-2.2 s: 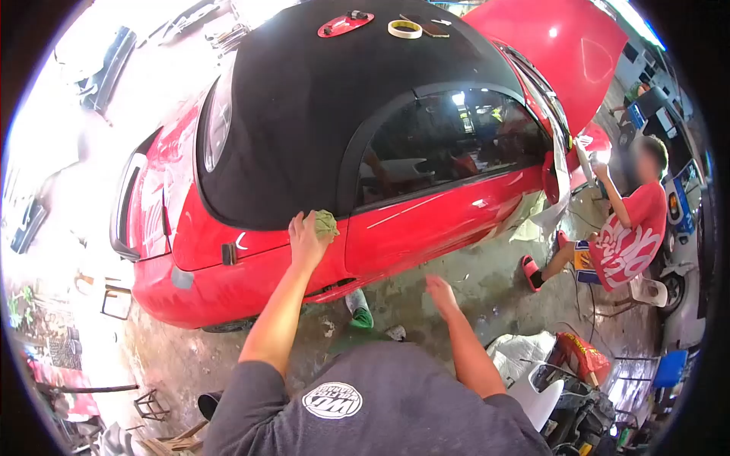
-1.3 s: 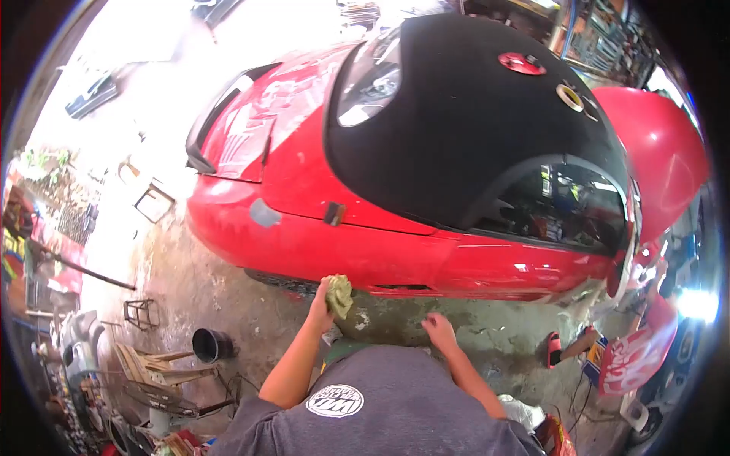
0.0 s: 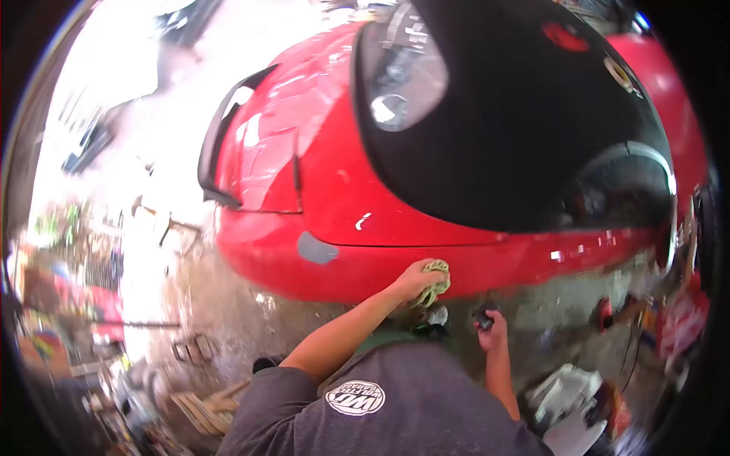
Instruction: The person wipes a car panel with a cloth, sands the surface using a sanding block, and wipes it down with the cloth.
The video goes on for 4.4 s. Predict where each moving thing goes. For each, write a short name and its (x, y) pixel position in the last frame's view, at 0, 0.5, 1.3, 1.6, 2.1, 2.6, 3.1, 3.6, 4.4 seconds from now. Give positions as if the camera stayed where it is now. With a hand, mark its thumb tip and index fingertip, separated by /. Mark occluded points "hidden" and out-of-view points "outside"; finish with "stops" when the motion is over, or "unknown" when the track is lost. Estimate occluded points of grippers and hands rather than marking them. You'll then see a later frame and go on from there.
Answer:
green cloth: (433, 282) (478, 277) (493, 274) stops
black sanding block: (485, 318) hidden hidden (467, 286) (478, 287) (488, 288) (498, 288) (522, 270) hidden
left hand: (445, 275)/(446, 272) (485, 278)/(492, 270) (487, 281)/(504, 273) (489, 279)/(504, 270) (491, 280)/(505, 271) (491, 280)/(504, 270) (492, 282)/(505, 272) (493, 280)/(506, 269) (488, 277)/(507, 273)
right hand: (487, 308)/(489, 304) (477, 274)/(492, 280) (466, 283)/(481, 292) (460, 276)/(478, 279) (469, 278)/(487, 282) (506, 283)/(506, 288) (499, 272)/(507, 283) (505, 261)/(522, 260) (450, 278)/(471, 279)

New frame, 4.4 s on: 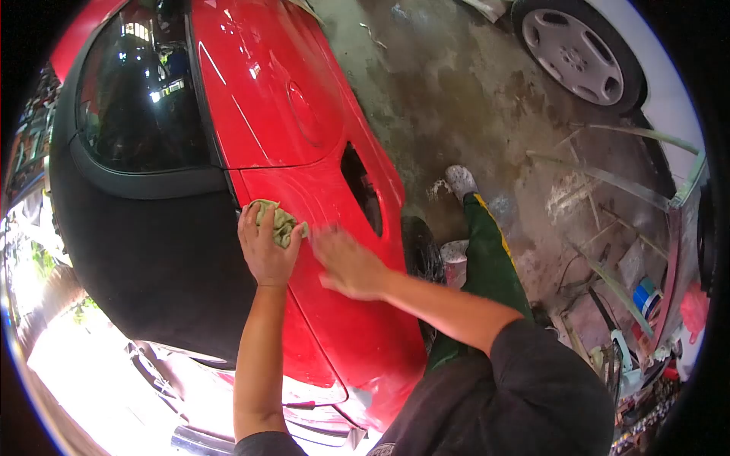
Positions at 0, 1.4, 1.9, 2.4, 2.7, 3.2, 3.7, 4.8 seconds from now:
right hand: (322, 277)/(315, 240) (342, 183)/(341, 184) (347, 184)/(341, 188) (377, 239)/(374, 228) (398, 248)/(385, 232) (396, 232)/(384, 217) (390, 213)/(381, 198) (366, 159)/(351, 139)

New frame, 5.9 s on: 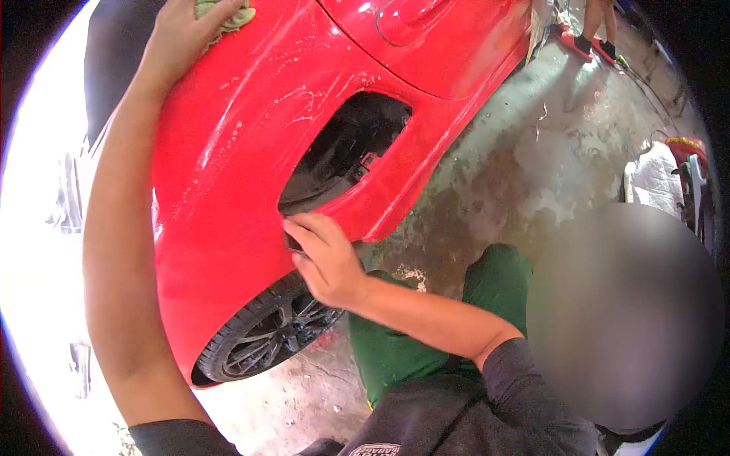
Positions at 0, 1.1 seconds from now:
green cloth: (228, 16) (244, 15)
right hand: (298, 258)/(290, 229) (409, 182)/(392, 156)

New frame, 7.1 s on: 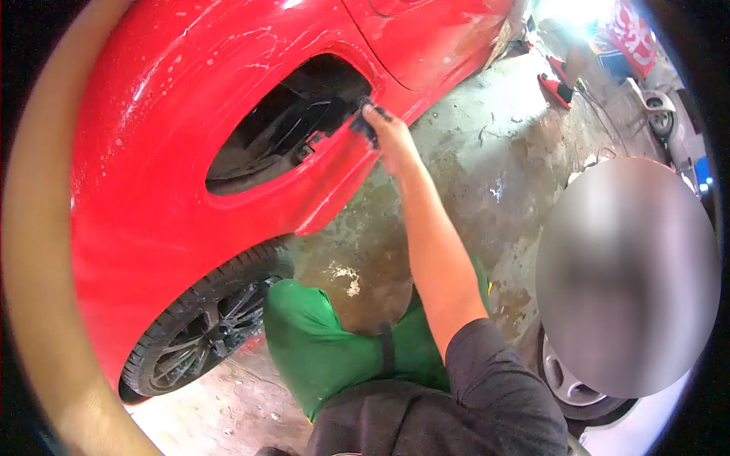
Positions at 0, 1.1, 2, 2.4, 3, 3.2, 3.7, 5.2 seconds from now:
black sanding block: (365, 123) (330, 163) (327, 163) (306, 183) (217, 203) (222, 185) (299, 87) (300, 81)
right hand: (362, 112)/(354, 122) (332, 145)/(328, 151) (324, 147)/(322, 155) (296, 182)/(298, 182) (218, 202)/(221, 201) (217, 165)/(215, 173) (304, 64)/(298, 70) (287, 78)/(278, 68)

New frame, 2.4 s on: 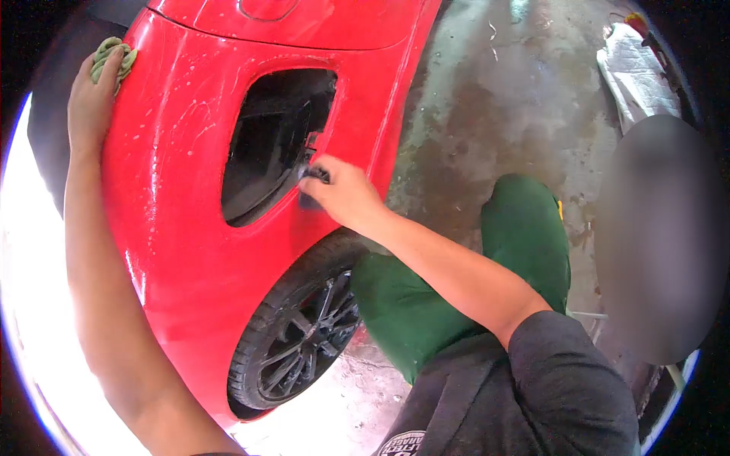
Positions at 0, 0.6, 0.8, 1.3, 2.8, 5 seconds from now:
black sanding block: (313, 182) (237, 235) (236, 219) (249, 120) (239, 120) (229, 232)
left hand: (117, 51)/(111, 49) (116, 51)/(107, 48) (116, 49)/(110, 48) (117, 54)/(111, 47) (117, 51)/(110, 47) (102, 77)/(94, 71)
right hand: (302, 186)/(307, 184) (237, 234)/(240, 231) (224, 208)/(227, 214) (239, 103)/(241, 109) (226, 127)/(219, 122) (220, 200)/(212, 205)

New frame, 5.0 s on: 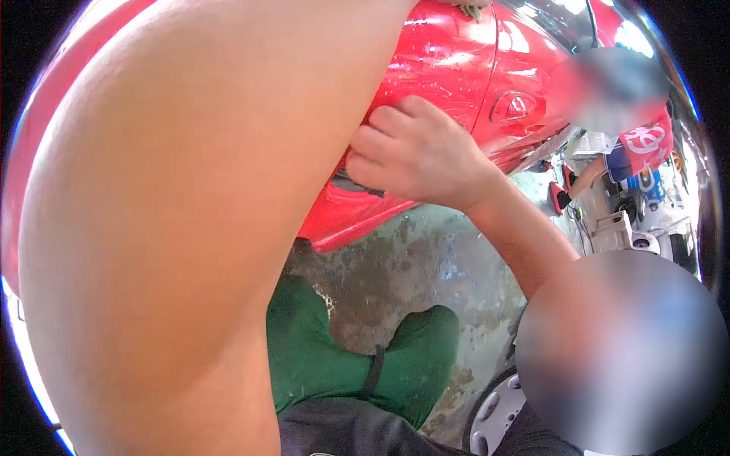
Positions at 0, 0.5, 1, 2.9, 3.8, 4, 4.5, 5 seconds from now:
black sanding block: (356, 184) (418, 156) (461, 140) (470, 135) (382, 213) (388, 209) (326, 218) (321, 222)

